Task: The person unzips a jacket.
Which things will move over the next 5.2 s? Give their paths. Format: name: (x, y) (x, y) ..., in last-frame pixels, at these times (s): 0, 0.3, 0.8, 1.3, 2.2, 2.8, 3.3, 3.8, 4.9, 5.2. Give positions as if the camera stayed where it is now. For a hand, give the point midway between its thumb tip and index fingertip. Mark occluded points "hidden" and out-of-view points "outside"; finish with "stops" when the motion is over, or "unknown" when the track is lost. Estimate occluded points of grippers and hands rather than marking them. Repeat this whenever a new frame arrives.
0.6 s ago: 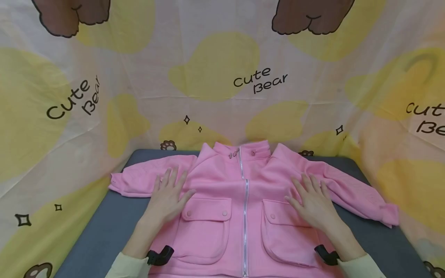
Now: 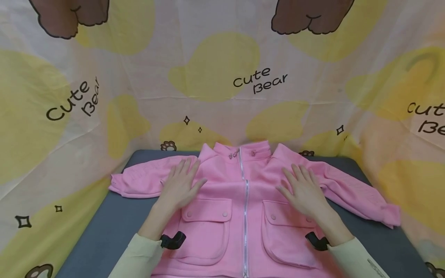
left hand: (200, 170) (209, 165) (218, 155) (227, 151) (232, 149) (231, 149) (232, 149) (239, 146) (236, 150) (235, 149)
right hand: (279, 179) (273, 172) (265, 160) (260, 153) (250, 145) (245, 146) (246, 150) (248, 152) (244, 151) (239, 155)

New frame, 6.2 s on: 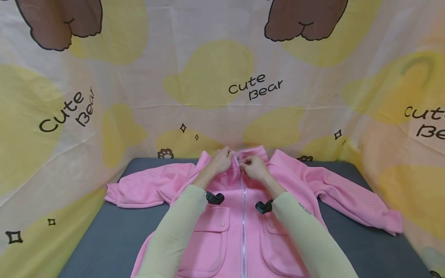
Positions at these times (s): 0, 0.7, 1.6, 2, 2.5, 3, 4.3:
left hand: (232, 153) (227, 151) (227, 155) (236, 160) (238, 165) (235, 166) (230, 159)
right hand: (237, 166) (239, 175) (238, 172) (238, 172) (238, 172) (238, 172) (241, 177)

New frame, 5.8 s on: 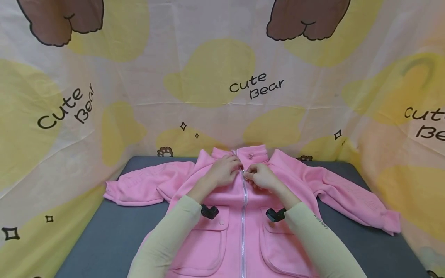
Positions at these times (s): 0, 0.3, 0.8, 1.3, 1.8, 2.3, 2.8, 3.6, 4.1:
left hand: (238, 168) (238, 172) (235, 169) (233, 168) (231, 168) (240, 175) (243, 184) (237, 180) (233, 179)
right hand: (242, 177) (242, 177) (244, 180) (247, 186) (248, 192) (248, 189) (247, 190) (248, 200) (247, 209)

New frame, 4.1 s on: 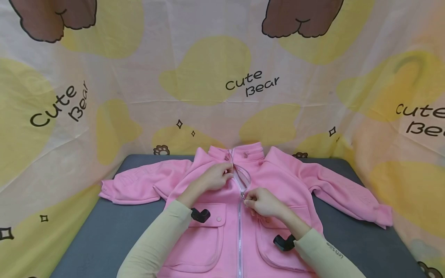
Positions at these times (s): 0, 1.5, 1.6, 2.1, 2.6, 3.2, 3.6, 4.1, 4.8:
left hand: (230, 176) (237, 195) (236, 194) (231, 187) (226, 186) (231, 185) (237, 207) (234, 215) (229, 212)
right hand: (244, 206) (243, 208) (242, 209) (244, 219) (245, 229) (242, 225) (243, 224) (243, 227) (244, 244)

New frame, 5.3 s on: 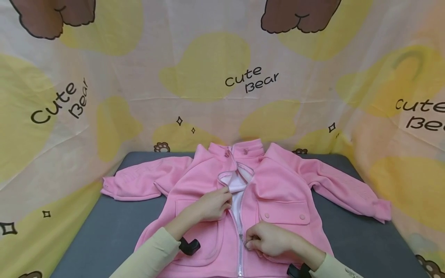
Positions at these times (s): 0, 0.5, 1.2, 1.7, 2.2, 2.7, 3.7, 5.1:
left hand: (227, 208) (233, 224) (232, 232) (225, 229) (226, 231) (233, 248) (228, 250) (224, 249)
right hand: (246, 250) (244, 245) (245, 250) (247, 261) (248, 267) (246, 264) outside outside

